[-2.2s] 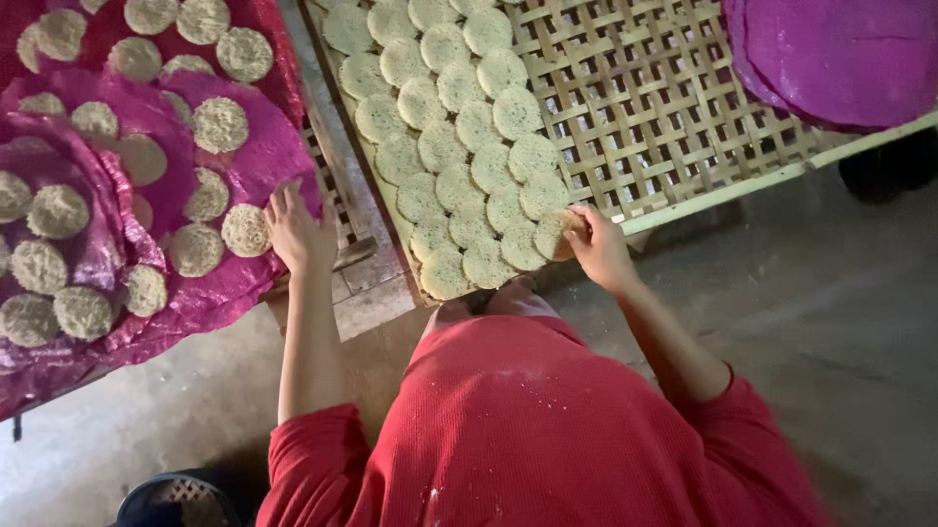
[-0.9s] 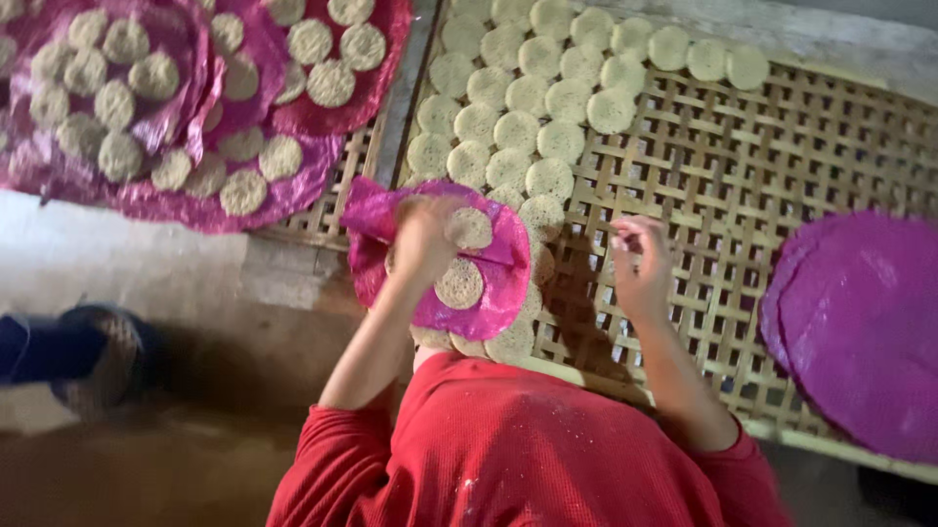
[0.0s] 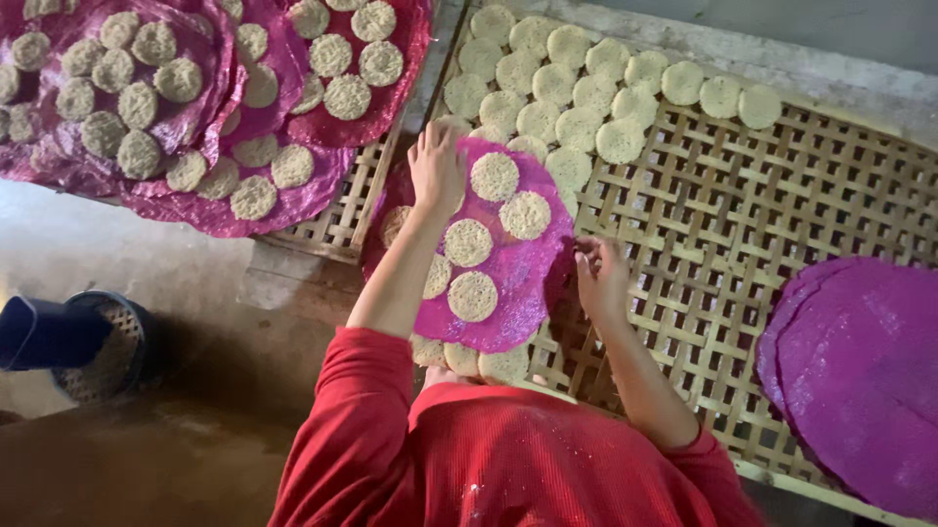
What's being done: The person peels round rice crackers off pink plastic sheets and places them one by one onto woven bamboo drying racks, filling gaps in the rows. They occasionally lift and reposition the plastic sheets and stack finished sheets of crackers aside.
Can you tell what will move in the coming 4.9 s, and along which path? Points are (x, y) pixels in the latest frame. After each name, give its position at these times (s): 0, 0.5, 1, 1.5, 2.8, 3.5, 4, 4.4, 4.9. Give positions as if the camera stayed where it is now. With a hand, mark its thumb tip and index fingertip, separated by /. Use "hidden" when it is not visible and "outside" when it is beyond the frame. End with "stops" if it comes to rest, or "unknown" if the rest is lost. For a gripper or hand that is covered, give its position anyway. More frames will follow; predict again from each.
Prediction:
round rice cracker: (494, 176) (497, 175) (679, 129) (668, 116) stops
round rice cracker: (525, 215) (525, 215) (525, 215) (521, 218) (707, 128) stops
round rice cracker: hidden (434, 194) (434, 194) (434, 194) (436, 197) (759, 148) (739, 141) (749, 143) (749, 143)
round rice cracker: (467, 243) (467, 243) (467, 243) (467, 243) (467, 243) (467, 243) (467, 243) (470, 241) (619, 198)
left hand: (468, 153)/(464, 132) (493, 178)/(483, 159) (534, 201)/(526, 166) (505, 215)/(500, 202) (432, 194)/(415, 185) (474, 220)/(466, 183) (447, 242)/(432, 232) (455, 242)/(442, 227) (496, 234)/(484, 216)
right hand: (578, 253)/(583, 239) (556, 222)/(555, 214) (677, 118)/(679, 111) (671, 120)/(697, 91) (701, 129)/(746, 106) (773, 136)/(775, 125) (754, 138)/(787, 118) (547, 231)/(550, 204) (623, 200)/(631, 189)

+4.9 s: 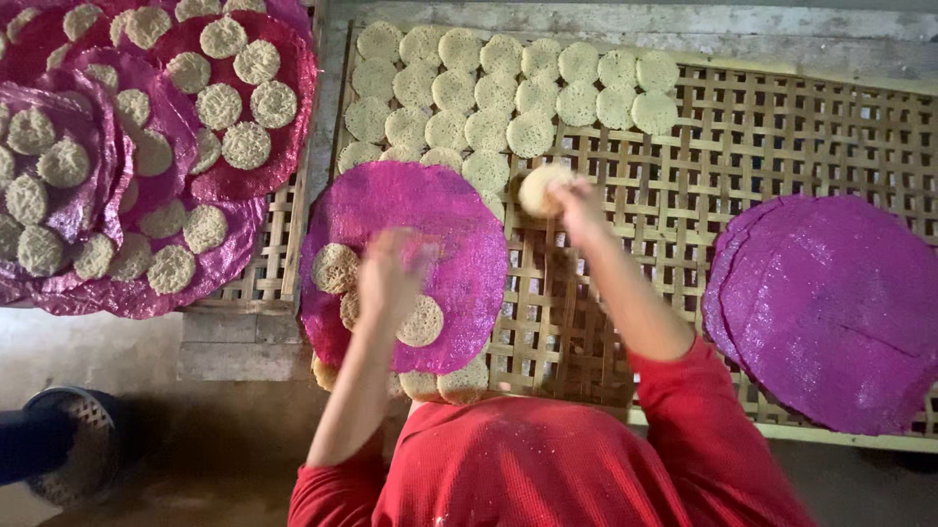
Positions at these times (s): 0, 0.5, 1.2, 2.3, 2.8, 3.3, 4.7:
round rice cracker: (544, 190) (572, 136) stops
round rice cracker: (336, 268) (340, 264) (341, 258) (526, 213) (524, 171) stops
round rice cracker: (419, 319) (419, 319) (419, 319) (419, 319) (419, 319) (454, 325) (523, 215)
round rice cracker: (356, 309) (356, 309) (356, 309) (356, 309) (356, 309) (356, 309) (451, 295)
left hand: (426, 255)/(412, 239) (339, 275)/(316, 259) (354, 266)/(338, 253) (441, 274)/(426, 235) (413, 315)/(407, 294) (468, 340)/(462, 323) (397, 293)/(363, 266)
right hand: (549, 192)/(556, 178) (568, 134)/(591, 102) (420, 281)/(416, 262) (527, 210)/(535, 198) (526, 174)/(538, 146) (480, 310)/(469, 320) (452, 302)/(447, 298)

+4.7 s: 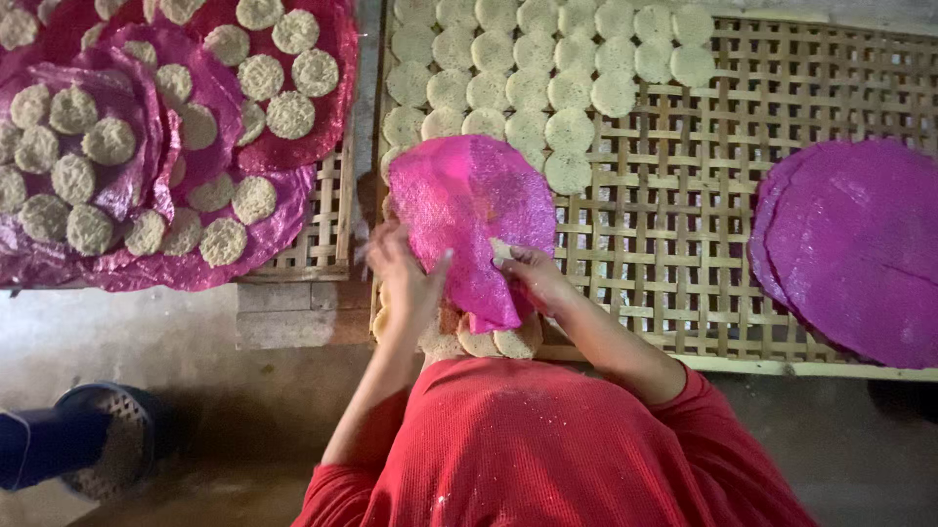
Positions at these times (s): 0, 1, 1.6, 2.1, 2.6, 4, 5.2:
round magenta plastic sheet: (469, 222) (444, 246) (615, 215) outside (758, 286) stops
round red plastic sheet: (281, 85) (281, 85) (281, 85) (281, 85) (281, 85) (334, 177) (335, 181)
round rice cracker: (503, 253) (605, 131) (612, 135) stops
round rice cracker: (315, 72) (315, 72) (315, 72) (315, 72) (315, 72) (398, 171) (569, 205)
round rice cracker: (289, 114) (289, 114) (289, 114) (289, 114) (289, 114) (381, 222) (392, 217)
round rice cracker: (249, 122) (249, 122) (249, 122) (249, 122) (249, 122) (320, 231) (313, 235)
round rice cracker: (296, 31) (296, 31) (296, 31) (296, 31) (296, 31) (365, 129) (361, 128)
round rice cracker: (227, 44) (227, 44) (227, 44) (227, 44) (227, 44) (293, 151) (291, 159)
round rice cracker: (261, 76) (261, 76) (261, 76) (261, 76) (261, 76) (331, 183) (331, 188)
round rice cracker: (259, 10) (259, 10) (259, 10) (259, 10) hidden (319, 108) (317, 114)
left hand: (445, 257)/(411, 231) (369, 257)/(346, 239) (614, 237)/(616, 180) (519, 211)/(519, 183) (292, 185)/(279, 157) (386, 173)/(374, 156) (398, 227)/(398, 229)
right hand: (500, 263)/(493, 260) (603, 132)/(620, 116) (607, 189)/(598, 179) outside (833, 244)/(852, 232) (516, 245)/(509, 236) (526, 223)/(540, 208)

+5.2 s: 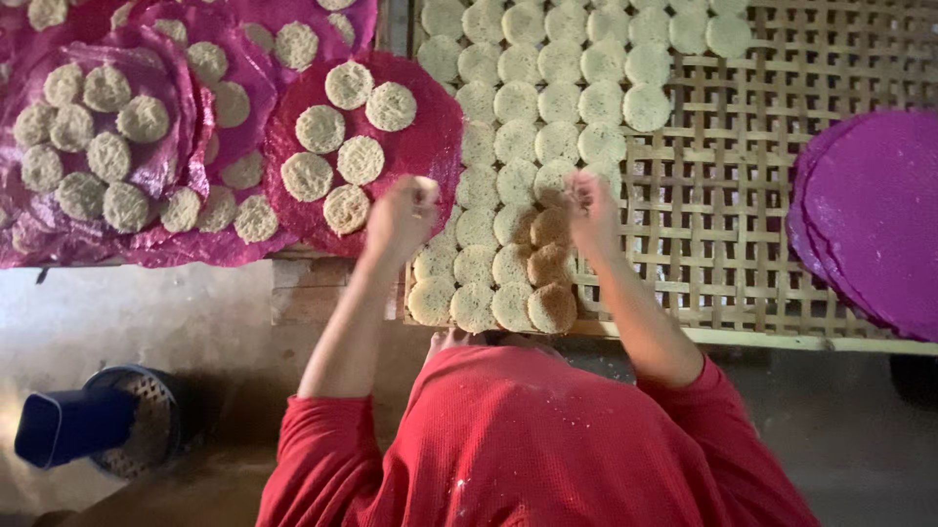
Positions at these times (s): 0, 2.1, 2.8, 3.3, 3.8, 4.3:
round rice cracker: (422, 192) (598, 224) stops
round rice cracker: (346, 209) (592, 264) stops
round rice cracker: (306, 176) (374, 192) (588, 310) stops
round rice cracker: (390, 105) (390, 105) (390, 105) (390, 105) (435, 121) (651, 152)
left hand: (429, 201)/(428, 204) (374, 204)/(373, 193) (538, 265)/(537, 240) (391, 106)/(379, 58) (441, 132)/(438, 120) (351, 107)/(324, 90)
right hand: (556, 198)/(570, 184) (567, 257)/(571, 242) (599, 320)/(603, 296) (584, 268)/(589, 248) (521, 195)/(510, 189) (660, 152)/(654, 138)

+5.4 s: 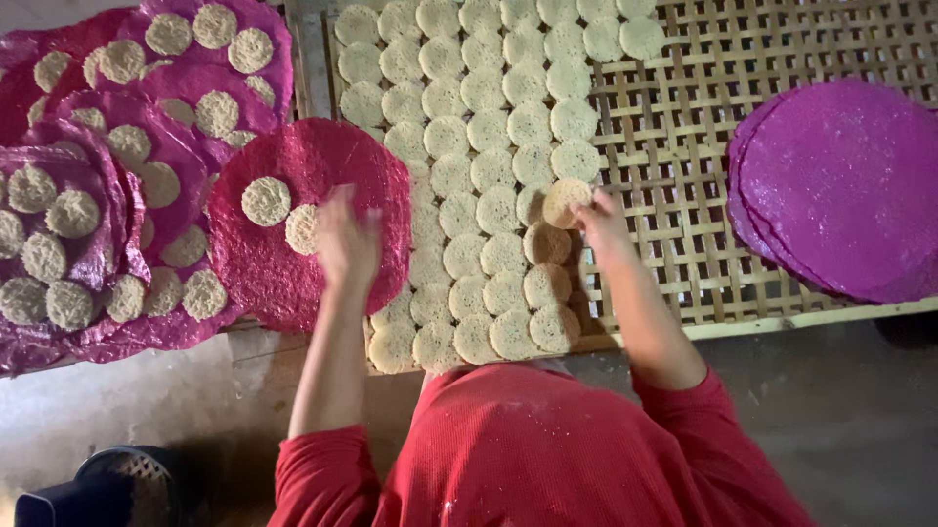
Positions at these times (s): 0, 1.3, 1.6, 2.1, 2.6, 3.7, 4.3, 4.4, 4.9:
round red plastic sheet: (309, 224) (334, 228) (337, 225) (425, 219) (399, 245) (883, 162) (828, 190) stops
round magenta plastic sheet: (188, 252) (188, 252) (188, 252) (188, 252) (188, 252) (188, 252) (188, 252) (187, 240) (181, 183)
round rice cracker: (305, 228) (581, 243) stops
round rice cracker: (265, 201) (265, 201) (303, 231) (457, 263) (582, 288) stops
round rice cracker: hidden (224, 195) (224, 195) (224, 195) (224, 195) (224, 195) (224, 195) (224, 195) (231, 160)
round rice cracker: hidden (228, 246) (228, 246) (228, 246) (228, 246) (228, 246) (228, 246) (228, 246) (205, 209)
round rice cracker: (163, 291) (163, 291) (163, 291) (163, 291) (163, 291) (163, 291) (163, 291) (163, 291) (143, 198)
round rice cracker: (183, 244) (183, 244) (183, 244) (183, 244) (183, 244) (183, 244) (183, 244) (183, 244) (183, 168)
round rice cracker: (204, 294) (204, 294) (204, 294) (204, 294) (204, 294) (204, 294) (204, 294) (204, 294) (164, 241)
left hand: (381, 210)/(355, 186) (292, 254)/(247, 244) (283, 260)/(254, 254) (432, 246)/(415, 212) (336, 236)/(328, 211) (483, 256)/(472, 228) (296, 234)/(270, 218) (293, 233)/(272, 218) (113, 193)/(114, 170)
right hand: (573, 207)/(583, 190) (587, 237)/(592, 217) (581, 241)/(597, 215) (463, 234)/(462, 227) (597, 281)/(594, 275) outside (718, 208)/(742, 190) (694, 220)/(710, 203) (714, 277)/(726, 270)

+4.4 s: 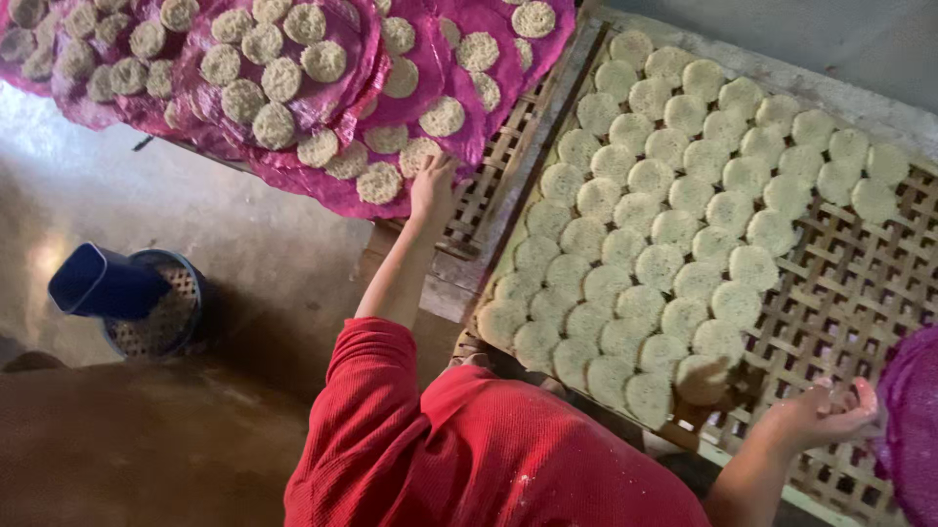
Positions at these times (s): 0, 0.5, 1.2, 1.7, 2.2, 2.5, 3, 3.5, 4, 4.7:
round magenta plastic sheet: (393, 132) (435, 87) (590, 264) stops
round rice cracker: (441, 116) (479, 93) (636, 269) (645, 266) (664, 403) (672, 411) (679, 416) stops
round rice cracker: (419, 157) (439, 118) (607, 304) (608, 304) (608, 304) (608, 304) (732, 309) (804, 206) (811, 210) (811, 210)
round rice cracker: hidden (480, 52) (639, 226) (639, 225) (639, 225) (639, 225) (639, 225) (619, 221) (756, 246) (855, 228)
round rice cracker: hidden (444, 36) (590, 219) stops
round rice cracker: (346, 160) (399, 81) (529, 279) stops
round rice cracker: (387, 136) (438, 76) (526, 188) (587, 266) stops
round rice cracker: (378, 181) (396, 123) (569, 330) (557, 318) stops
left hand: (466, 178)/(460, 156) (389, 64)/(396, 47) (609, 275)/(609, 252) (644, 270)/(641, 258) (612, 307)/(622, 276) (596, 299)/(603, 276) (687, 300)/(684, 277) (607, 220)/(599, 197) (743, 258)/(734, 222) (548, 158)/(549, 148)
right hand: (826, 386)/(856, 381) (827, 448)/(842, 450) (872, 411)/(882, 405) (727, 351)/(725, 338) (682, 399)/(686, 375) (672, 412)/(695, 392) (750, 308)/(751, 298) (812, 206)/(830, 186) (778, 236)/(756, 232) (837, 223)/(900, 206)

